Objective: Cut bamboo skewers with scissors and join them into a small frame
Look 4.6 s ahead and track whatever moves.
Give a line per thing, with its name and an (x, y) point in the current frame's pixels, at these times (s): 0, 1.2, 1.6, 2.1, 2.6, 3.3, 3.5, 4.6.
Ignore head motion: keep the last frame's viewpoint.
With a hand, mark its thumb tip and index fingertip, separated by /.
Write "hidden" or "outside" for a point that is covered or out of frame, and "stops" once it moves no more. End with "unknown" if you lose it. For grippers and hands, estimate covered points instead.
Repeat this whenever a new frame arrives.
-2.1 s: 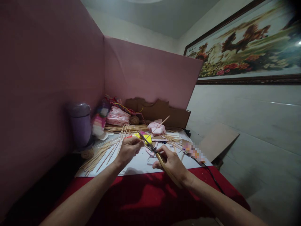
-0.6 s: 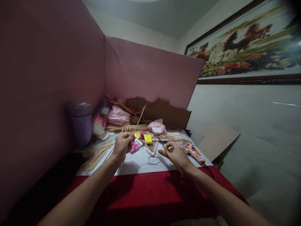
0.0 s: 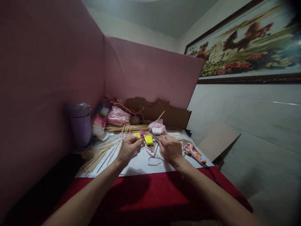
gold-handled scissors: (160, 144) hidden hidden (166, 147) stops
bamboo skewer: (143, 137) (147, 145) (147, 146) (143, 146) (135, 142) (109, 132) (105, 139) hidden
short bamboo skewer piece: hidden hidden hidden (152, 146) (162, 133) (162, 131) (153, 138) (150, 143)
left hand: (146, 139)/(143, 146) (145, 148)/(143, 152) (144, 147)/(141, 152) (149, 146)/(145, 151) (140, 134)/(140, 140) (117, 125)/(117, 126) (111, 137)/(111, 137) (119, 143)/(118, 145)
right hand: (161, 143)/(161, 143) (153, 146)/(153, 144) (150, 147)/(154, 150) (152, 145)/(155, 147) (163, 133)/(161, 135) (161, 132)/(160, 132) (153, 138)/(153, 139) (150, 142)/(151, 145)

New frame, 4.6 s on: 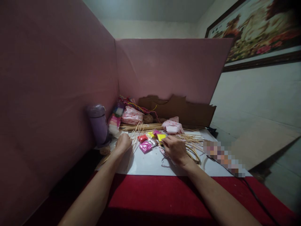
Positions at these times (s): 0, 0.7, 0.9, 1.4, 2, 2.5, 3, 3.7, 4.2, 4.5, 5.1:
bamboo skewer: (129, 139) (143, 126) (147, 125) (153, 124) (151, 124) (151, 124) (142, 129) (143, 135) (147, 126) (146, 126) (152, 126)
short bamboo skewer piece: (163, 142) (154, 148) (151, 148) (152, 144) (151, 144) (150, 144) (150, 151) (150, 153) (150, 147) (149, 148) (152, 143)
left hand: (132, 141)/(131, 143) (151, 135)/(150, 136) (154, 138)/(154, 139) (156, 141)/(155, 143) (155, 141)/(153, 144) (155, 140)/(153, 142) (151, 136)/(147, 140) (150, 136)/(147, 140) (155, 138)/(153, 142) (153, 135)/(152, 139) (157, 137)/(156, 141)
right hand: (162, 141)/(164, 144) (153, 149)/(153, 151) (152, 153)/(151, 156) (152, 154)/(154, 157) (154, 154)/(151, 156) (154, 155)/(150, 156) (152, 154)/(149, 155) (151, 153)/(152, 158) (149, 151)/(151, 156) (148, 153)/(150, 157) (149, 153)/(152, 157)

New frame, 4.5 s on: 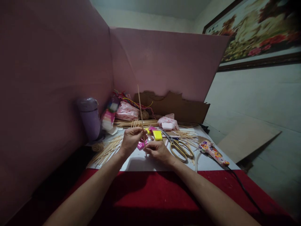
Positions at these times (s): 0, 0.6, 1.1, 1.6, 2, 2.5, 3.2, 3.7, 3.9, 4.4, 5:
gold-handled scissors: (176, 144) (176, 144) (176, 144) (176, 144) (176, 144) (176, 144) (179, 143) (183, 147) (179, 143) (175, 143) (173, 142)
bamboo skewer: (142, 121) (148, 121) (150, 122) (148, 124) (147, 124) (144, 125) (147, 126) (148, 126) (148, 131) (151, 137) (151, 137)
short bamboo skewer piece: (144, 144) (147, 139) (148, 137) (147, 136) (147, 135) (152, 141) hidden hidden hidden hidden hidden
left hand: (149, 131)/(148, 134) (153, 132)/(152, 137) (152, 130)/(153, 133) (152, 129)/(151, 133) (150, 129)/(150, 133) (148, 128)/(148, 132) (149, 130)/(150, 136) (150, 129)/(150, 137) (151, 131)/(151, 139) (153, 138)/(152, 144) (153, 137)/(152, 143)
right hand: (144, 149)/(145, 153) (145, 149)/(148, 153) (145, 149)/(148, 152) (144, 148)/(148, 152) (144, 148)/(147, 152) (155, 142)/(155, 146) (182, 145)/(178, 134) (179, 161)/(179, 147) (175, 158)/(176, 148) (173, 158)/(173, 152) (174, 154)/(171, 150)

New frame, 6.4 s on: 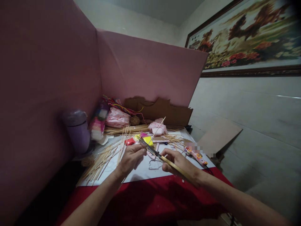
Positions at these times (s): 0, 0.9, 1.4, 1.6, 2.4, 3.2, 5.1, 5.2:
gold-handled scissors: (165, 160) (165, 163) (165, 163) (164, 162) (164, 164) (159, 143) (165, 148) (165, 148)
bamboo skewer: (145, 149) (146, 147) (147, 146) (147, 146) (146, 149) (142, 142) (110, 139) (108, 139)
left hand: (147, 148)/(145, 155) (146, 149)/(143, 156) (147, 148)/(145, 154) (146, 146)/(144, 153) (146, 156)/(140, 159) (143, 144)/(140, 151) (115, 137)/(114, 139) (113, 137)/(113, 139)
right hand: (160, 169)/(162, 162) (157, 174)/(162, 161) (157, 174)/(163, 162) (157, 172)/(163, 161) (157, 180)/(162, 163) (160, 145)/(160, 145) (143, 143)/(142, 144) (138, 144)/(138, 146)

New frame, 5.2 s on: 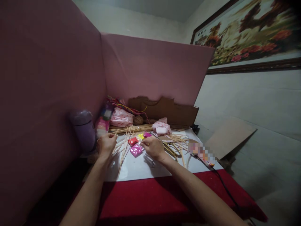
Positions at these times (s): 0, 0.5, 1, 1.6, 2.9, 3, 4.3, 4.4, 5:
bamboo skewer: hidden (124, 155) (124, 153) (146, 133) (138, 131) (137, 131) (140, 131) (140, 131) (142, 130)
left hand: (117, 136)/(116, 138) (114, 136)/(113, 138) (116, 130)/(115, 130) (138, 138)/(136, 139) (142, 144)/(139, 144) (142, 143)/(140, 145) (143, 145)/(142, 146) (143, 144)/(143, 145) (144, 140)/(146, 140)
right hand: (141, 143)/(141, 145) (125, 146)/(126, 152) (124, 148)/(124, 152) (143, 139)/(144, 141) (141, 148)/(139, 148) (141, 151)/(139, 153) (141, 156)/(141, 159) stops

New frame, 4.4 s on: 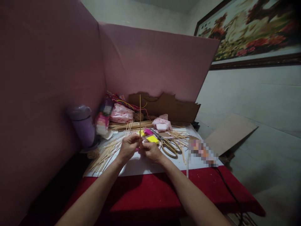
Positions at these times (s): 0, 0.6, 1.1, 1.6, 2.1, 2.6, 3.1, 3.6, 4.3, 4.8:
gold-handled scissors: (165, 143) (165, 143) (165, 143) (165, 143) (166, 144) (176, 149) (166, 157) (163, 156) stops
bamboo skewer: (141, 127) (143, 127) (139, 126) (139, 128) (140, 130) (143, 132) (145, 145) (145, 143) stops
left hand: (143, 140)/(143, 141) (144, 136)/(146, 136) (142, 136)/(143, 138) (142, 135)/(142, 140) (143, 136)/(143, 141) (145, 137)/(144, 144) (147, 144)/(147, 151) stops
right hand: (140, 152)/(141, 155) (140, 152)/(141, 156) (139, 152)/(141, 155) (144, 149)/(144, 152) (171, 147)/(167, 141) (175, 158)/(173, 145) (166, 166)/(166, 157) (161, 163)/(161, 155) stops

